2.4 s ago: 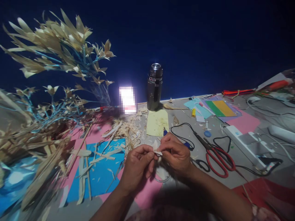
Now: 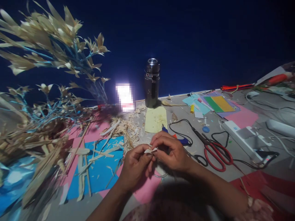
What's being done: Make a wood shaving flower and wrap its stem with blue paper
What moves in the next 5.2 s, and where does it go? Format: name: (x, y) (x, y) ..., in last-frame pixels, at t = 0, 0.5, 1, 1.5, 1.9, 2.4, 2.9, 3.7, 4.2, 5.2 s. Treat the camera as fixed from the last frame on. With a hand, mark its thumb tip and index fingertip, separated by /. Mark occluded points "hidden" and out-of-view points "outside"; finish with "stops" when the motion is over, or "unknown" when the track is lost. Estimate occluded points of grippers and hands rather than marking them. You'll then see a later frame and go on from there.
small wood shaving flower: (151, 151) (151, 152) (152, 153) (153, 152) (153, 154) (153, 151) (154, 153) (152, 149) (145, 147) (108, 148)
left hand: (155, 152)/(153, 158) (150, 152)/(152, 156) (146, 152)/(152, 153) (148, 150)/(153, 153) (149, 152)/(153, 154) (150, 151)/(153, 153) (150, 151)/(154, 154) (149, 150)/(149, 151) (146, 145)/(141, 151) (114, 151)/(108, 156)
right hand: (154, 150)/(152, 152) (155, 151)/(154, 150) (156, 149)/(154, 151) (152, 150)/(153, 150) (153, 150)/(153, 152) (153, 149)/(154, 151) (153, 150)/(155, 151) (153, 148)/(153, 146) (153, 147)/(153, 147) (140, 113)/(139, 114)

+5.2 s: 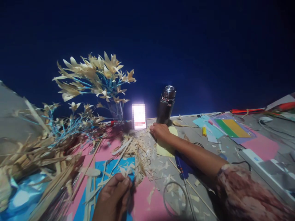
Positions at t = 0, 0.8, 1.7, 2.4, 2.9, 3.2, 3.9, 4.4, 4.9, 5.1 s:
small wood shaving flower: (127, 173) (142, 162) (157, 177) (164, 164) (162, 151) (162, 149) (166, 149) stops
blue hot glue gun: (183, 166) (183, 166) (183, 166) (183, 166) (183, 163) (198, 149) (195, 162) stops
wood shaving petal: hidden (157, 154) (164, 180) (168, 167) (165, 153) (164, 151) (170, 152) stops
left hand: (133, 178)/(125, 182) (146, 161)/(143, 166) (164, 176)/(154, 182) (171, 164)/(160, 169) (166, 148)/(160, 149) (165, 147)/(160, 148) (173, 147)/(163, 150) stops
right hand: (152, 132)/(151, 133) (162, 156)/(162, 155) (166, 183)/(168, 185) (177, 176)/(176, 175) (195, 173)/(185, 164) (200, 159)/(195, 149) (198, 171)/(192, 174) (200, 170)/(194, 174) unknown

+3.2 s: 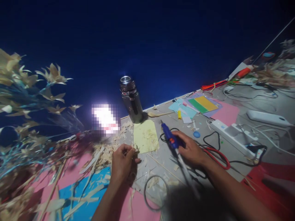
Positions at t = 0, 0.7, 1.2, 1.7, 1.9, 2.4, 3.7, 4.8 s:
small wood shaving flower: (135, 150) (137, 150) (137, 149) (138, 149) (137, 150) (137, 150) (140, 153) (147, 163)
blue hot glue gun: (171, 138) (165, 155) (166, 153) (165, 154) (165, 154) (165, 156) (163, 160) (160, 166)
wood shaving petal: (137, 151) (141, 152) (141, 150) (141, 150) (142, 149) (141, 149) (144, 152) (155, 150)
left hand: (138, 147)/(133, 150) (142, 147)/(135, 151) (141, 147)/(134, 152) (142, 148)/(135, 152) (142, 148)/(135, 153) (142, 148)/(135, 152) (145, 148)/(140, 153) (152, 163)/(151, 168)
right hand: (174, 147)/(169, 138) (166, 165)/(167, 165) (167, 164)/(168, 166) unknown

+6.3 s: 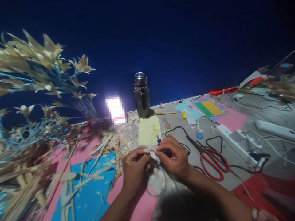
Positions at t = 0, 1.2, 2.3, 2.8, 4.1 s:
left hand: (152, 154)/(149, 154) (155, 155)/(151, 156) (157, 154)/(157, 159) (156, 155)/(156, 159) (153, 151)/(153, 155)

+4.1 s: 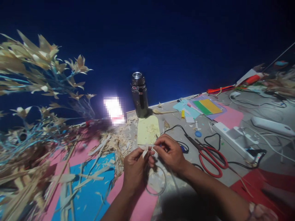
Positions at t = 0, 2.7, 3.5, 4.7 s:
small wood shaving flower: (148, 150) (108, 159) (129, 161) (126, 150)
blue hot glue gun: (173, 147) (173, 147) (173, 147) (164, 150)
wood shaving petal: hidden (126, 126) (134, 162) (131, 151)
left hand: (152, 150)/(152, 154) (116, 159)/(114, 162) (135, 161)/(131, 162) (135, 150)/(128, 149)
right hand: (155, 146)/(156, 149) (123, 126)/(132, 130) (132, 164)/(138, 163) (177, 157)/(165, 147)

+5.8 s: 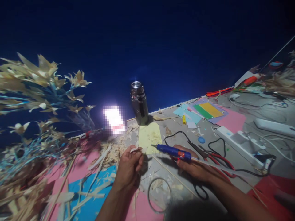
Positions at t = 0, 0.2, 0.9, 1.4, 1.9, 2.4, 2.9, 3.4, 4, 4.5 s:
small wood shaving flower: (135, 150) (136, 151) (137, 151) (137, 152) (136, 152) (140, 155) (147, 159) (150, 160) (150, 165) (152, 163)
blue hot glue gun: (175, 152) (171, 156) (170, 156) (173, 155) (172, 152) (167, 161) (168, 164) (169, 167) stops
wood shaving petal: (140, 149) (141, 150) (142, 150) (142, 150) (141, 150) (145, 154) (154, 160) (159, 151) (159, 152) (155, 160)
left hand: (144, 151)/(137, 152) (146, 152)/(140, 152) (147, 152)/(138, 153) (146, 153)/(139, 153) (145, 153)/(139, 154) (148, 154)/(140, 158) (155, 157)/(149, 161) (156, 160)/(156, 165) (158, 163)/(157, 165) (159, 163)/(161, 173)
right hand: (175, 161)/(176, 160) (171, 164)/(175, 167) (173, 164)/(178, 167) (174, 163)/(178, 166) (172, 159)/(174, 160) (172, 159)/(167, 157) (158, 157)/(159, 160) (159, 152)/(161, 151) (159, 156)/(162, 155) (154, 157)/(155, 158)

